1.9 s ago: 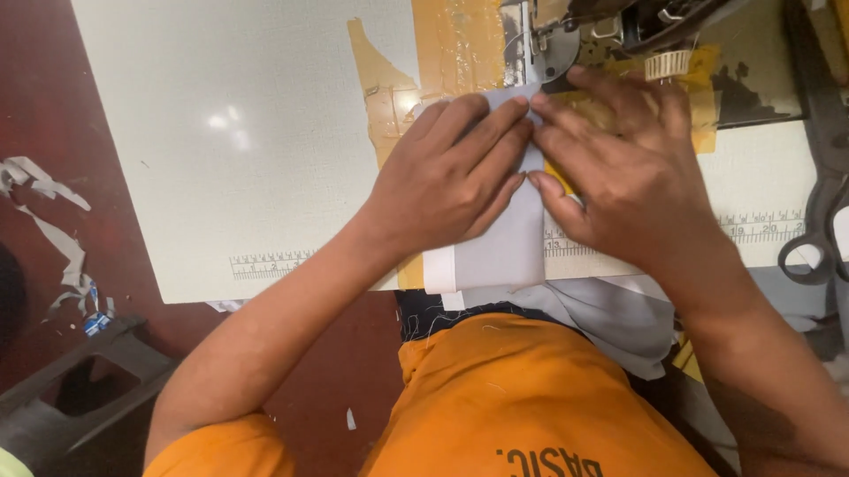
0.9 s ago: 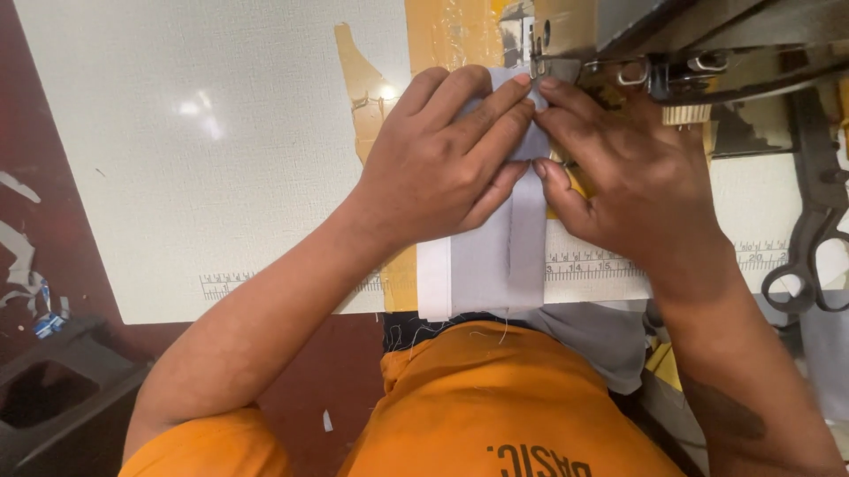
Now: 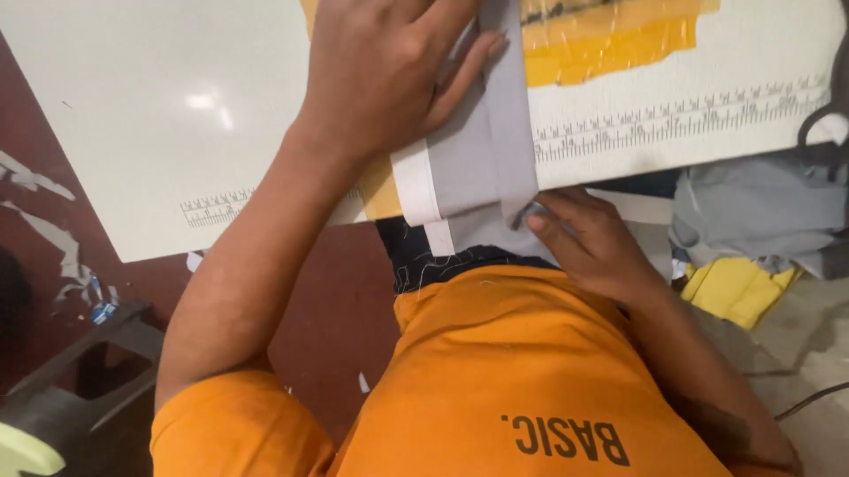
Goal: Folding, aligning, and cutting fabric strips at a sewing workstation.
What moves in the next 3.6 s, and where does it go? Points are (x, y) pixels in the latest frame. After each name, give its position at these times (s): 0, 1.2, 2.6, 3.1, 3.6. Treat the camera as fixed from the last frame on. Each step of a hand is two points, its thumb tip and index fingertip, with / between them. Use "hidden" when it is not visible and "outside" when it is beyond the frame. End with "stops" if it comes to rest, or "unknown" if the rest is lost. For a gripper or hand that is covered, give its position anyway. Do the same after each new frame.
grey fabric strip with white band: (478, 126) (475, 144) (459, 52) (457, 82) (486, 171)
right hand: (530, 223)/(519, 226) (523, 258)/(539, 258) (532, 183)/(527, 130) (532, 126)/(537, 77) (520, 248)/(555, 229)

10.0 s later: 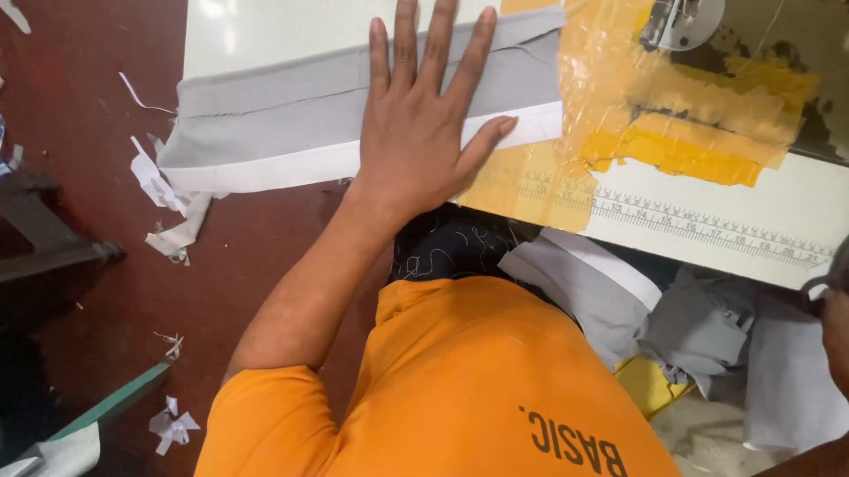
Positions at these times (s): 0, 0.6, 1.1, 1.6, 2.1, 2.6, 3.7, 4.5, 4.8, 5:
grey fabric strip with white band: (361, 109) (370, 123) (367, 128) (378, 139) (411, 62) hidden (489, 82) (478, 70) (473, 61) (471, 68)
large black tailor's scissors: hidden (597, 281) (575, 253) (568, 207) (695, 206) (610, 308) (592, 317) (565, 275) (560, 235) (560, 232)
left hand: (513, 109)/(485, 10) (524, 138)/(495, 35) (522, 151)/(493, 49) (523, 177)/(498, 76) (531, 134)/(570, 57) unknown

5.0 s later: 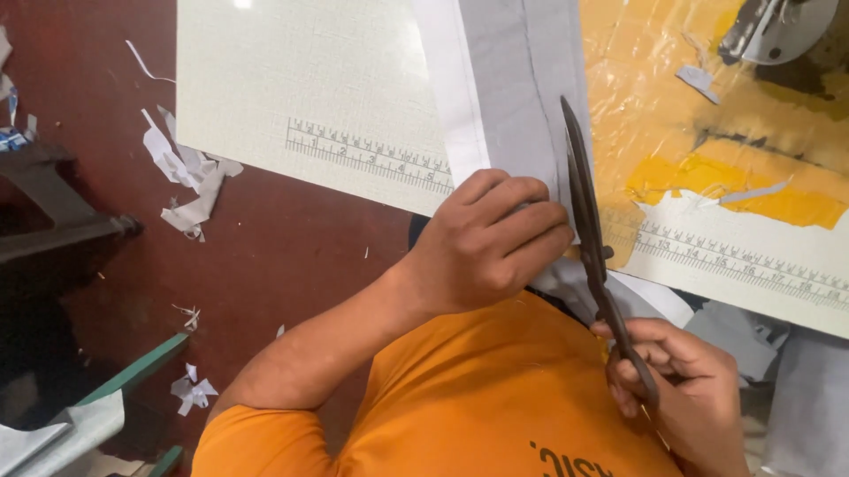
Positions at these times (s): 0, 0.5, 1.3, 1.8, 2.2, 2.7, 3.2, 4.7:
grey fabric strip with white band: (511, 86) (496, 74) (488, 24) (484, 12) (481, 4) outside (450, 17) (803, 400)
large black tailor's scissors: (594, 258) (589, 193) (575, 5) outside outside outside outside (680, 32)
left hand: (566, 216)/(555, 236) (562, 236)/(547, 254) (557, 247)/(541, 264) (552, 244)/(536, 267) (552, 244)/(536, 263) (548, 242)/(538, 261) (189, 218)/(176, 226) (534, 295)/(536, 287)
right hand: (614, 350)/(597, 328) (608, 291)/(598, 272) (593, 100)/(569, 113) outside/(544, 11) outside outside (716, 103)/(690, 113) outside

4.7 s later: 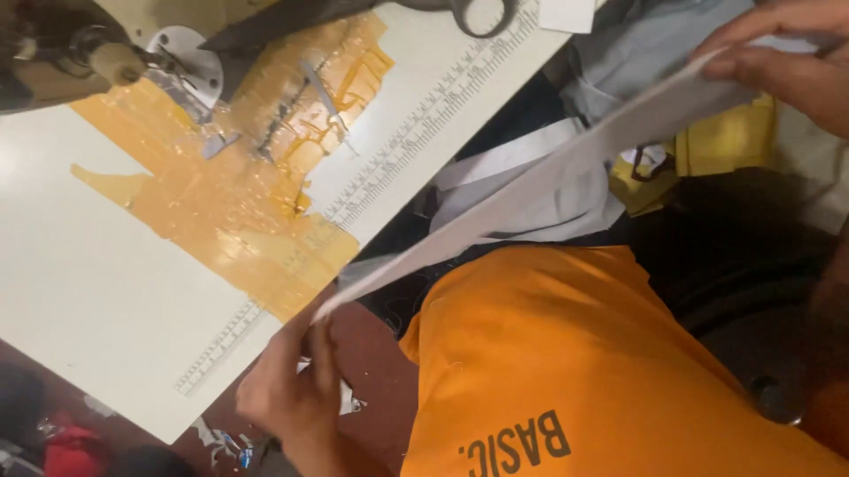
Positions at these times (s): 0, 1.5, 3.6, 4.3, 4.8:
grey fabric strip with white band: (557, 172) outside hidden hidden hidden
grey fabric strip with white band: (531, 212) (432, 287) (214, 262) (217, 270) (206, 281)
left hand: (321, 311)/(318, 304) (414, 333)/(410, 280) (181, 57)/(183, 72) (201, 138)/(188, 114) (252, 187)/(231, 191)
right hand: (705, 63)/(687, 55) (495, 270)/(487, 278) outside (357, 182)/(328, 117) (332, 133)/(316, 114)

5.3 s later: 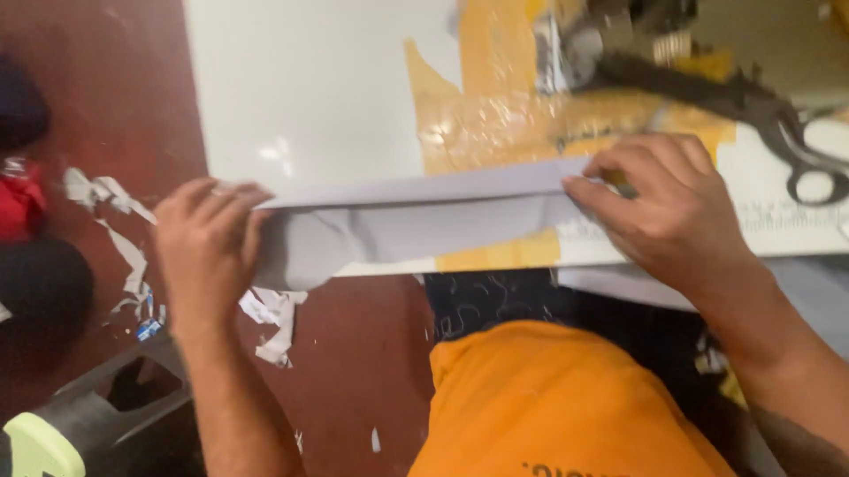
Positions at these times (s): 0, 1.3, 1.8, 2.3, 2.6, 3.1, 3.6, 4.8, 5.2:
grey fabric strip with white band: (418, 219) (409, 213) (404, 198) (381, 198) (380, 195) (383, 195) (384, 198) (366, 192) (453, 194)
small metal thread snips: hidden hidden hidden hidden (646, 212) (605, 212) (603, 214) (667, 131) hidden
left hand: (266, 205)/(266, 192) (553, 185)/(564, 178) (545, 196)/(576, 152) (574, 212)/(572, 170) (578, 216)/(573, 171) (580, 216)/(572, 170) (580, 214)/(572, 171) (353, 194)/(362, 179) (377, 180)/(386, 176)
right hand: (574, 179)/(572, 186) (595, 228)/(577, 206) (630, 207)/(618, 181) (737, 124)/(734, 122) (666, 220)/(685, 213) (644, 195)/(655, 223) (650, 198)/(651, 219) (682, 151)/(669, 116) (630, 169)/(590, 134)

